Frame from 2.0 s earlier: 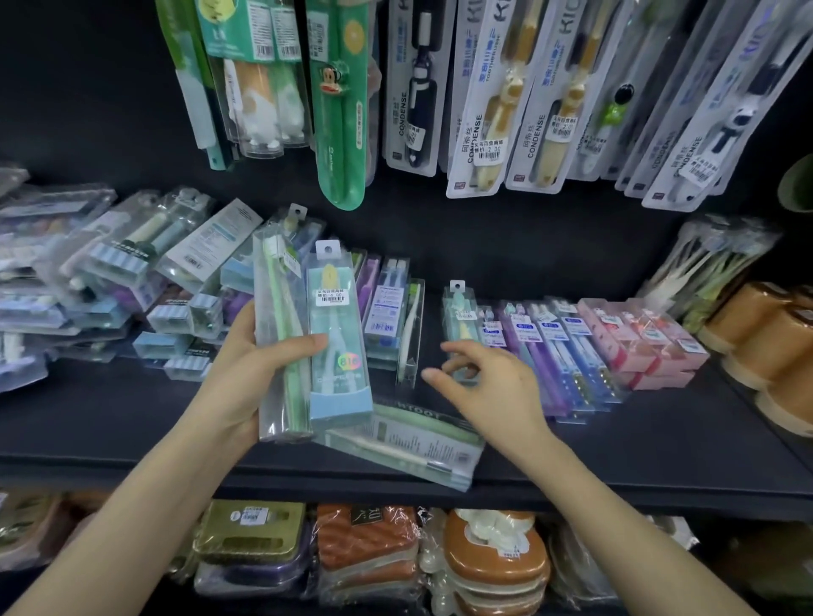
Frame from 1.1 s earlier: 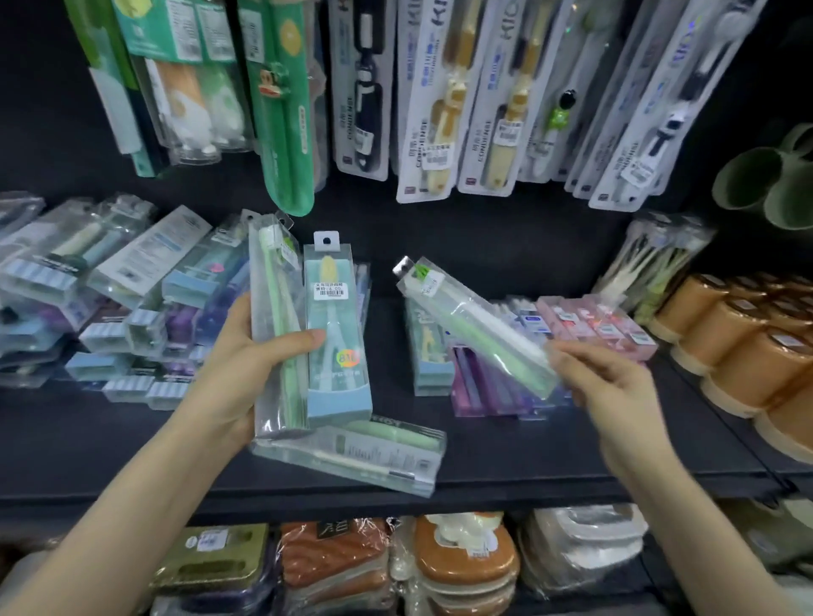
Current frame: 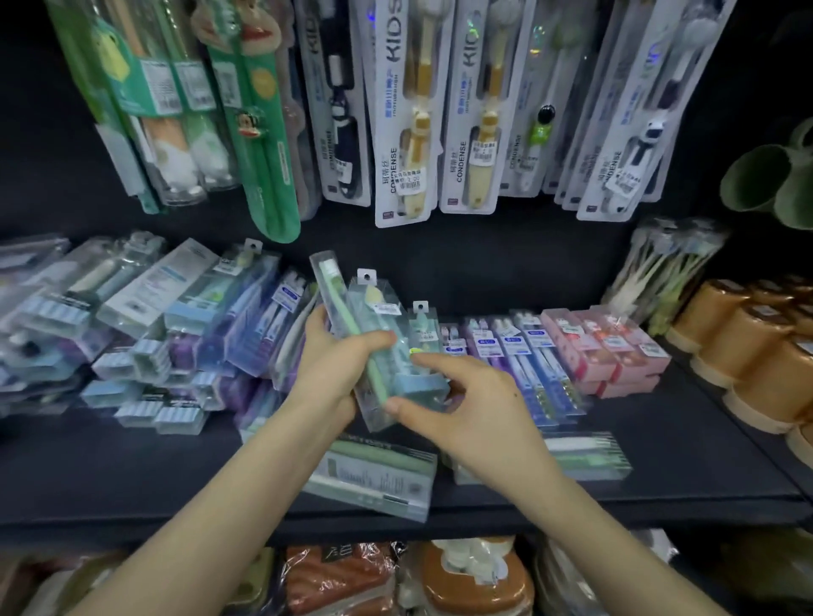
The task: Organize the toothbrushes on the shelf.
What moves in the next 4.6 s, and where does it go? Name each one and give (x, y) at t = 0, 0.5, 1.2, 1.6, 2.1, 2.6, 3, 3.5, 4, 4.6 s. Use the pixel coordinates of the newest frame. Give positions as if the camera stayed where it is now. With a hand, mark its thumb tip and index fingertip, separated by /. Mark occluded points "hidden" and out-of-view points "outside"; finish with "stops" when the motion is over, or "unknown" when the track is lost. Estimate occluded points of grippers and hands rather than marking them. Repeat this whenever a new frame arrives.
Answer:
clear pack of green and white toothbrushes: (559, 457) (559, 457) (559, 457) (559, 457) (559, 457) (559, 457) (559, 457) (559, 457) (530, 455) (528, 462)
light blue kids toothbrush box: (396, 343) (389, 326) (347, 362) (347, 362) (347, 362) (347, 362) (347, 362) hidden hidden hidden
clear pack with green toothbrush: (349, 337) (324, 336) (299, 343) (389, 332) (387, 333) (394, 311) (386, 327) (383, 345) stops
clear pack of green and white toothbrushes: (368, 474) (368, 474) (368, 474) (368, 474) (368, 474) (368, 474) (368, 474) (368, 474) (361, 466) (336, 474)
left hand: (393, 334)/(348, 303) (359, 304)/(342, 301) (296, 317)/(303, 312) (416, 316)/(379, 292) (358, 340)/(358, 330) (405, 311)/(415, 318) (344, 344)/(351, 333) (344, 434)/(348, 413) (394, 471)/(392, 417) (330, 514)/(351, 452)
right hand: (383, 400)/(403, 340) (411, 355)/(420, 335) (367, 390)/(391, 380) (382, 376)/(389, 337) (387, 336)/(398, 336) (402, 343)/(411, 315) (377, 349)/(396, 339) (471, 396)/(467, 397) (564, 477)/(567, 421) (383, 514)/(393, 437)

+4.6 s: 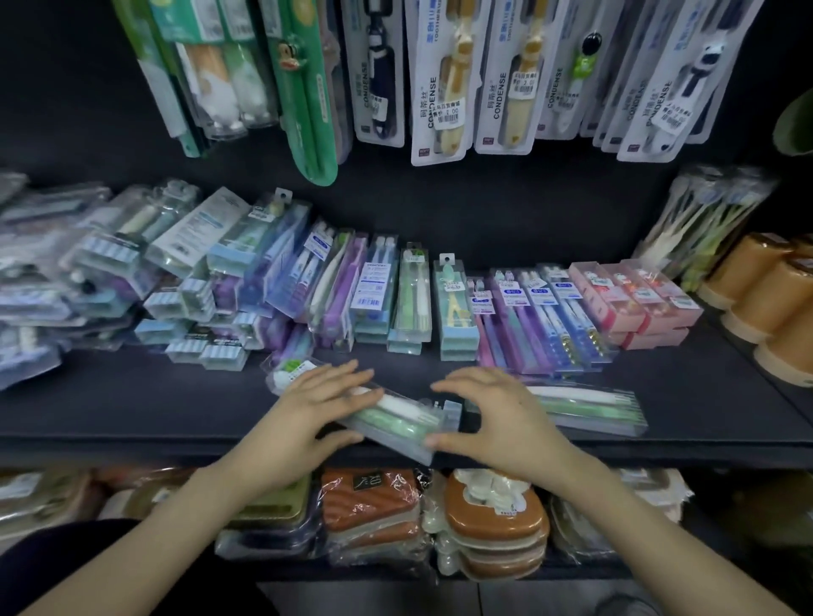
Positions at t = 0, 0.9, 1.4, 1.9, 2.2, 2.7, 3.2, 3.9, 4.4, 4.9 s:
blue twin toothbrush pack: (373, 285) (373, 285) (374, 279) (464, 259) (494, 274) (514, 280) (526, 280) (553, 281) (544, 307) (594, 295)
left hand: (366, 440)/(384, 386) (345, 337)/(327, 307) (345, 311)/(333, 294) (366, 299)/(359, 283) (388, 322)/(390, 284) (388, 315)/(384, 287) (386, 307)/(377, 290) (409, 297)/(403, 278) (520, 288)/(515, 286) (443, 282)/(440, 268)
right hand: (416, 438)/(424, 375) (351, 303)/(360, 272) (375, 325)/(384, 305) (526, 262)/(505, 279) (567, 284)/(538, 295) (587, 293)/(558, 304) (603, 296)/(571, 302) (628, 303)/(592, 315) (561, 368)/(587, 318) (596, 318)/(601, 331)

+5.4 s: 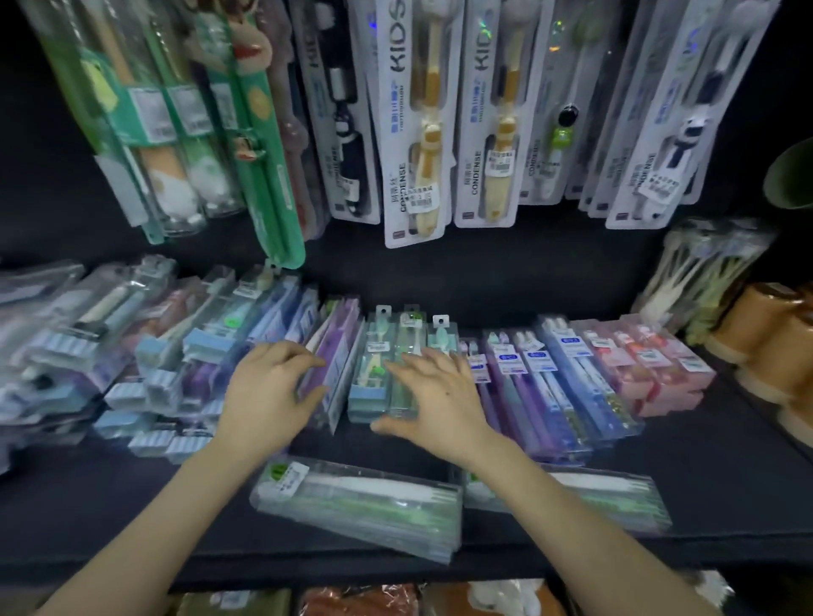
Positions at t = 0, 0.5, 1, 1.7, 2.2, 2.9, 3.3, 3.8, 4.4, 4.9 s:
clear pack with green toothbrush: (409, 349) (409, 346) (397, 351) (400, 342) (405, 352) (446, 329) (483, 414) (547, 476) (563, 493) (563, 493)
purple twin toothbrush pack: (333, 356) (333, 356) (333, 356) (333, 356) (333, 356) (333, 356) (333, 356) (333, 356) (375, 379) (372, 359)
left hand: (317, 401)/(313, 373) (320, 417)/(320, 374) (325, 411)/(322, 371) (328, 412)/(323, 366) (326, 414)/(325, 372) (340, 379)/(334, 348) (407, 351)/(406, 359) (475, 424)/(465, 411) (397, 423)/(379, 371) (379, 424)/(360, 393)
right hand: (369, 416)/(384, 350) (376, 446)/(378, 400) (388, 374)/(400, 345) (345, 372)/(355, 347) (381, 400)/(404, 347) (464, 359)/(473, 327) (587, 484)/(554, 417) (584, 499)/(562, 439) (472, 410)/(470, 378) (433, 406)/(421, 378)

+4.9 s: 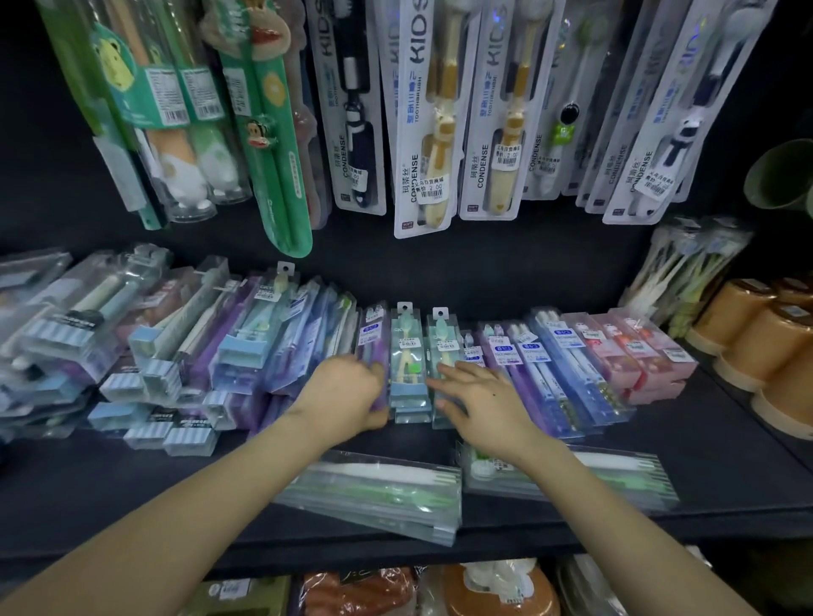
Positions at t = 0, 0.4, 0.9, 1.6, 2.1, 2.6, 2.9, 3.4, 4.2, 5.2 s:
purple twin toothbrush pack: (373, 349) (359, 337) (515, 346) (480, 374) (481, 375) (471, 352) (486, 383) stops
light blue kids toothbrush box: hidden (377, 368) (377, 368) (377, 368) (377, 368) (377, 368) (377, 368) (367, 380) (367, 400) (425, 344)
left hand: (380, 413)/(362, 383) (342, 339)/(344, 330) (488, 382)/(489, 375) (359, 396)/(360, 371) (349, 405)/(350, 380) (361, 390)/(354, 370) (361, 388)/(354, 368) stops
right hand: (433, 395)/(420, 369) (437, 384)/(427, 359) (521, 361)/(524, 347) (500, 359)/(507, 384) (489, 363)/(487, 372) (432, 360)/(437, 348) (382, 388)/(385, 365) (361, 427)/(368, 391) (351, 417)/(395, 419) (415, 363)/(438, 337)

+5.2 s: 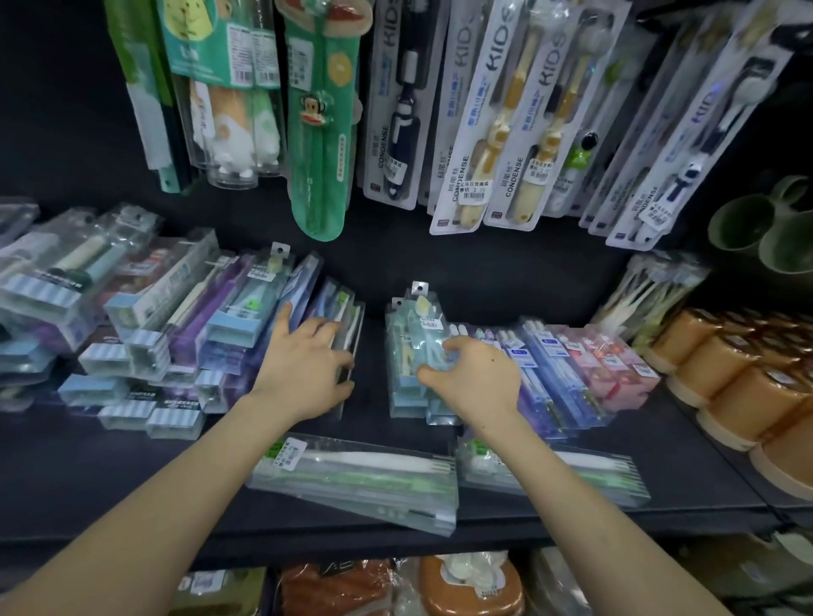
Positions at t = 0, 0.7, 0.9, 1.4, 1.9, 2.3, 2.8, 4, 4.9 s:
clear pack of green and white toothbrushes: (351, 349) (351, 349) (359, 350) (364, 360) (357, 371) (375, 358) stops
clear pack of green and white toothbrushes: (338, 311) (338, 311) (341, 336) (338, 346) (326, 361) (325, 358) (342, 355) stops
blue twin toothbrush pack: hidden hidden hidden (315, 311) (315, 311) (315, 311) (315, 311) (306, 327) (572, 365)
left hand: (359, 375)/(356, 355) (352, 366)/(346, 347) (339, 368)/(342, 358) (341, 359)/(342, 330) (341, 378)/(340, 354) (317, 363)/(328, 341) (312, 361)/(305, 349) (274, 328)/(300, 259) (335, 340)/(342, 323)
right hand: (421, 358)/(441, 335) (366, 377)/(359, 366) (344, 371)/(350, 350) (332, 390)/(356, 369) (376, 402)/(369, 382) (311, 390)/(323, 367) (347, 374)/(354, 355) (280, 345)/(306, 341) (594, 396)/(581, 374)

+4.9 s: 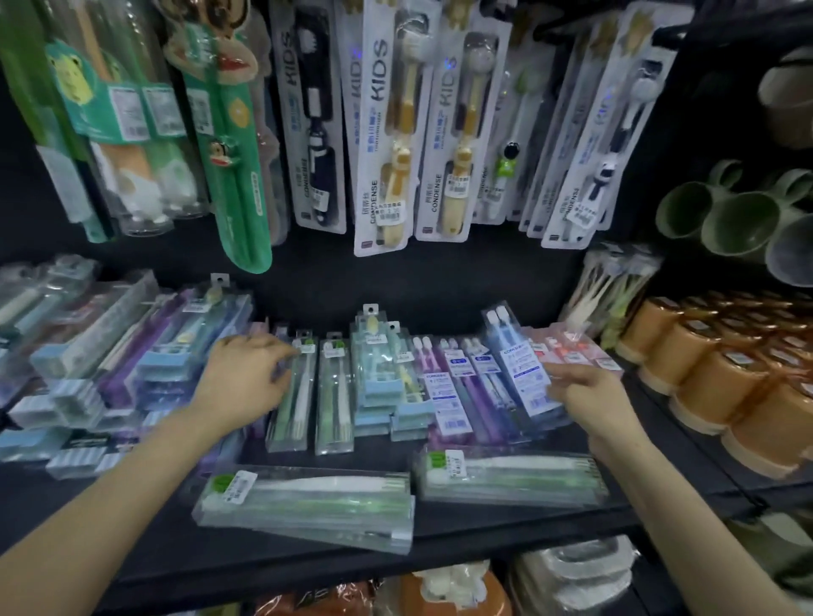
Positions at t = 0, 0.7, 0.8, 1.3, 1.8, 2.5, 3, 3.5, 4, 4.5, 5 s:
blue twin toothbrush pack: (522, 368) (499, 373) stops
purple twin toothbrush pack: hidden hidden (272, 374) (272, 374) (267, 367) (450, 355) (473, 384) (464, 380) stops
pink toothbrush box: hidden hidden hidden (245, 364) (245, 364) (245, 364) (245, 364) (246, 361) (247, 358) (253, 368) (302, 368)
left hand: (288, 366)/(297, 348) (279, 361)/(288, 351) (257, 367)/(266, 358) (230, 376)/(230, 351) (224, 388)/(224, 356) (381, 361)/(374, 333) (379, 393)/(378, 361) (283, 379)/(280, 364) (218, 396)/(221, 372) (218, 394)/(218, 366) (218, 399)/(213, 368)
right hand: (550, 396)/(533, 376) (530, 395)/(523, 404) (518, 392)/(515, 406) (225, 435)/(265, 367) (250, 393)/(262, 379) (470, 395)/(467, 369) (487, 385)/(498, 392) (399, 383)/(407, 376) (210, 408)/(240, 342) (232, 405)/(245, 359) (298, 395)/(306, 357)

